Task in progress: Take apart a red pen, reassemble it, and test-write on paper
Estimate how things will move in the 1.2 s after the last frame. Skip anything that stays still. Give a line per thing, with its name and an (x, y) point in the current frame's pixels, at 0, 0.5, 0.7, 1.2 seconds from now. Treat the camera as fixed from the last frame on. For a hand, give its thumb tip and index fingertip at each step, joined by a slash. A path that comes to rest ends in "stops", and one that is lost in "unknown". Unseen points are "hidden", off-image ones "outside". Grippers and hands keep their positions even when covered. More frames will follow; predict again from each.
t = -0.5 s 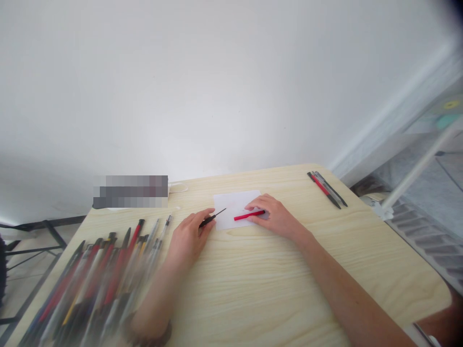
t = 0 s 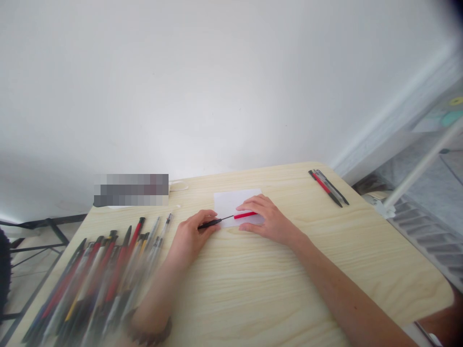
left hand: (219, 226)/(216, 217) (222, 227)/(223, 222) stops
right hand: (241, 229)/(237, 212) (238, 229)/(235, 225) (247, 217)/(240, 211) (250, 209)/(243, 207)

